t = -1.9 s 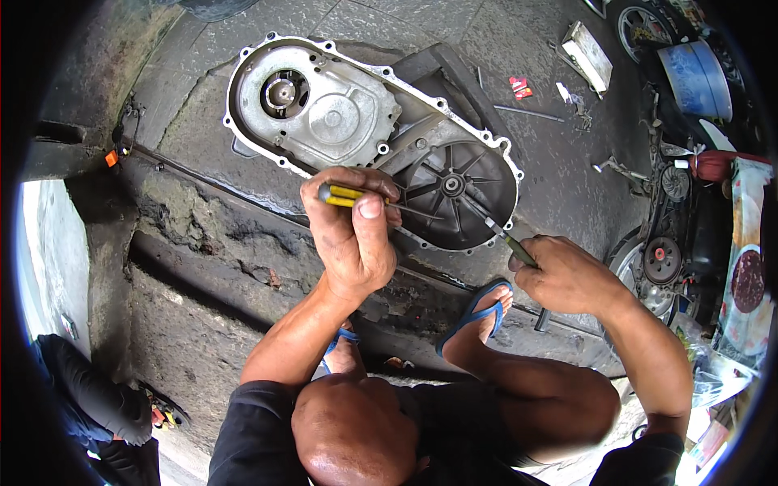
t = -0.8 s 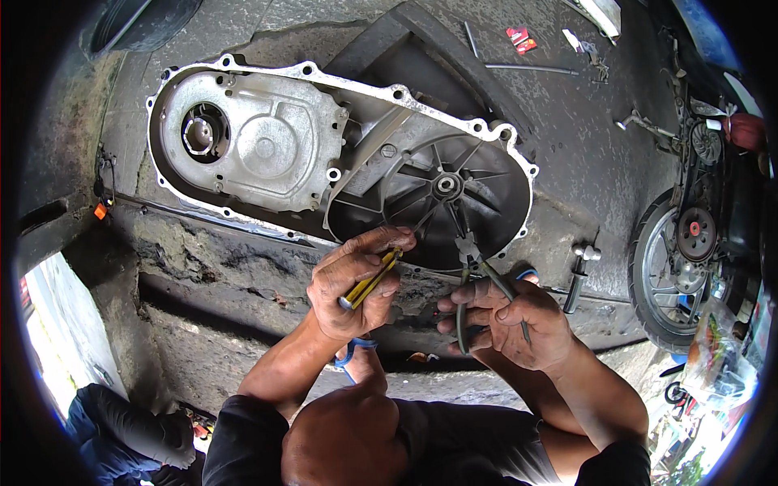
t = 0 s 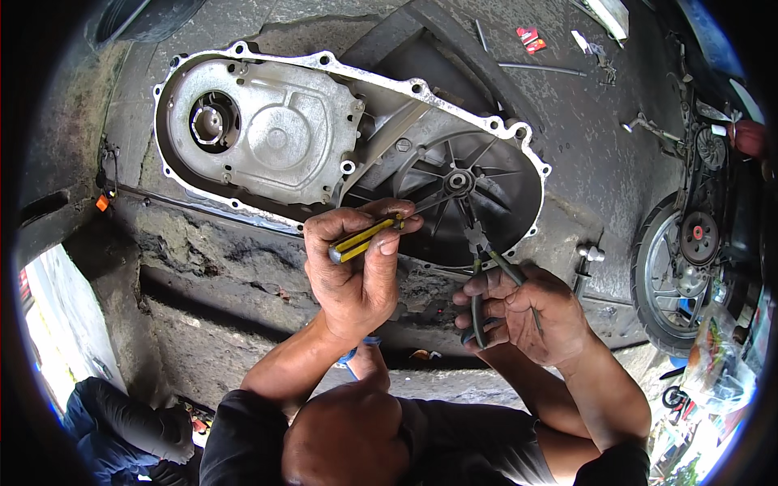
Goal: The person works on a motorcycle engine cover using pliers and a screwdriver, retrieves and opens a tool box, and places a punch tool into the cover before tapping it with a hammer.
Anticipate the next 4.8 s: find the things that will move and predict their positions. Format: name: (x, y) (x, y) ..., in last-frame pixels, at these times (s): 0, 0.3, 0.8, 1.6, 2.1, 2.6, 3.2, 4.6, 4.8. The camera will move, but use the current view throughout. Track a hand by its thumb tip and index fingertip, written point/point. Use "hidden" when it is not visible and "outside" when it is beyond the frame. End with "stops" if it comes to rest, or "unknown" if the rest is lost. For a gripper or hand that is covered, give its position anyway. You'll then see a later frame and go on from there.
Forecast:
yellow and black screwdriver: (379, 231) (377, 229) (373, 210) (377, 200) (373, 199) (377, 212) (507, 100) hidden (565, 228)
long-nose pliers: (478, 241) (481, 238) (465, 253) (493, 253) (488, 239) (501, 250) (598, 217) (548, 207) (547, 210)
left hand: (392, 237)/(361, 219) (389, 231)/(360, 213) (369, 207)/(358, 191) (373, 200)/(358, 189) (370, 199)/(358, 187) (370, 220)/(359, 202) (591, 125)/(557, 101) (678, 312)/(671, 293) (421, 23)/(372, 32)
right hand: (508, 301)/(472, 287) (508, 291)/(479, 283) (486, 313)/(464, 306) (522, 312)/(488, 296) (525, 294)/(486, 284) (539, 308)/(519, 310) (615, 253)/(602, 253) (543, 219)/(544, 211) (525, 239)/(520, 244)

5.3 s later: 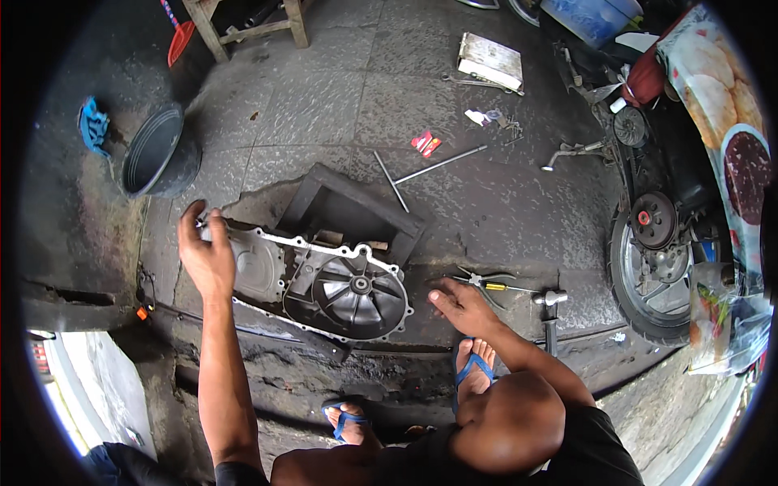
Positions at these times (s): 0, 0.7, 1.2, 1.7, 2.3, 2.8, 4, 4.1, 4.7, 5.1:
white cardboard box: (490, 62) (490, 62) (490, 62) (490, 62) (459, 53) (458, 53) (421, 117) (426, 120) (427, 121) (429, 111)
T-handle socket wrench: (428, 169) (428, 169) (428, 169) (428, 169) (428, 169) (428, 169) (442, 194) (472, 192) (450, 255) (450, 255)
left hand: (220, 209)/(209, 202) (434, 183)/(407, 140) (439, 185)/(412, 146) unknown
right hand: (435, 294)/(437, 289) (514, 134)/(515, 138) (507, 73)/(519, 89) (451, 62)/(466, 49) (429, 57)/(428, 52) (430, 58)/(446, 51) (440, 153)/(434, 148) (458, 157)/(454, 152) (431, 162)/(443, 161) (443, 177)/(458, 175)

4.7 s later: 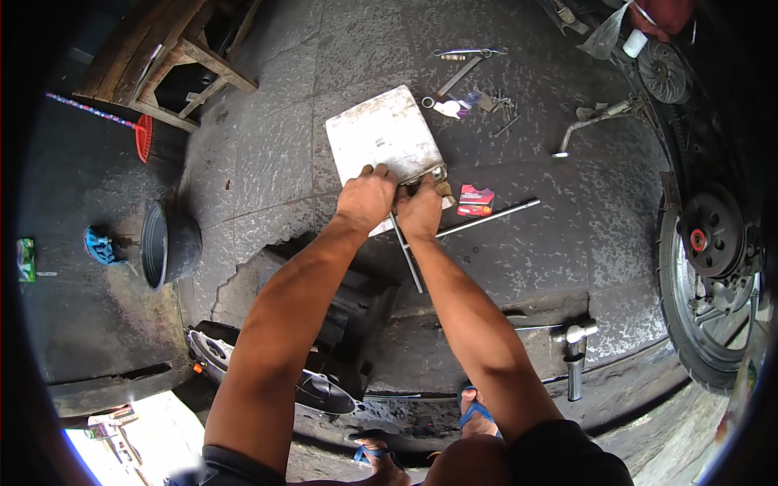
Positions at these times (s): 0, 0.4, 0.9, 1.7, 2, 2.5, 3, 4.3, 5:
white cardboard box: (383, 139) (378, 128) (362, 117) stops
foam tray of puller tools: (425, 185) (410, 188) (425, 216) (409, 225) (394, 235) stops
small steel punch tool: hidden hidden (388, 217) (388, 217) (388, 217) (388, 217) (399, 218) (394, 207) (289, 371)
left hand: (388, 190)/(383, 182) (377, 168)/(375, 162) (361, 151)/(351, 152) (178, 328)/(184, 331) (234, 382)/(242, 386) (276, 415)/(282, 418) (286, 402)/(291, 406) (295, 413)/(299, 415) (280, 390)/(289, 392)
right hand: (403, 186)/(421, 178) (420, 203)/(441, 192) (462, 249)/(479, 237) (485, 224)/(490, 221) (460, 248)/(461, 239) (414, 214)/(405, 201) (420, 218)/(413, 202) (404, 198)/(399, 182) (321, 350)/(324, 325)

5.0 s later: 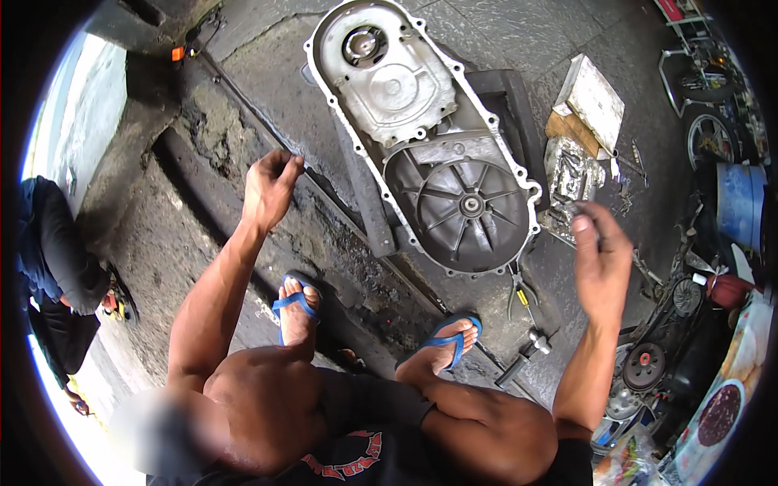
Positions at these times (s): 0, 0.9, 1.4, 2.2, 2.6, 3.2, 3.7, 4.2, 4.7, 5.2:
metal engine cover: (425, 136) (437, 130) (450, 119) (447, 133) (447, 133) (445, 130) (450, 120) (454, 128) (449, 131) (443, 125)
ball-peen hammer: (526, 354) (526, 354) (526, 354) (526, 354) (526, 354) (526, 354) (526, 354) (526, 354) (534, 353) (552, 295)
steel punch tool: hidden hidden hidden (569, 178) (512, 205) (485, 204) (489, 194) (491, 207) stops
small steel punch tool: (574, 210) (472, 211) (483, 202) hidden hidden hidden hidden hidden hidden hidden
left hand: (300, 158)/(296, 170) (392, 125)/(345, 92) (421, 101)/(353, 69) (365, 102)/(339, 80) (382, 103)/(344, 79) (399, 104)/(353, 75) (404, 107)/(358, 77) (396, 107)/(359, 77) (389, 113)/(347, 82) (392, 116)/(351, 82)
right hand: (576, 218)/(579, 203) (493, 221)/(510, 230) (494, 215)/(508, 221) (569, 169)/(575, 159) (517, 216)/(524, 209) (493, 212)/(503, 209) (504, 216)/(505, 210) (517, 219)/(538, 189) (522, 346)/(541, 361) (547, 306)/(548, 282)

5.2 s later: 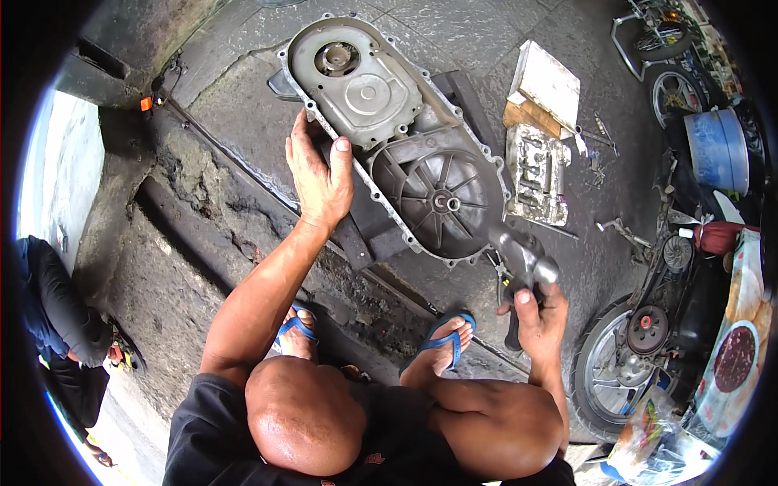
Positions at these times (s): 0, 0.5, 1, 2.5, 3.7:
ball-peen hammer: (525, 277) (504, 240) (498, 233) (556, 307) hidden
left hand: (346, 137)/(306, 111) (359, 135)/(310, 106) (352, 140)/(306, 113) (339, 182)/(318, 160) (299, 182)/(290, 175)
right hand: (524, 289)/(523, 266) (491, 244)/(490, 244) (487, 241)/(491, 240) (558, 215)/(559, 210) (561, 210)/(562, 205)

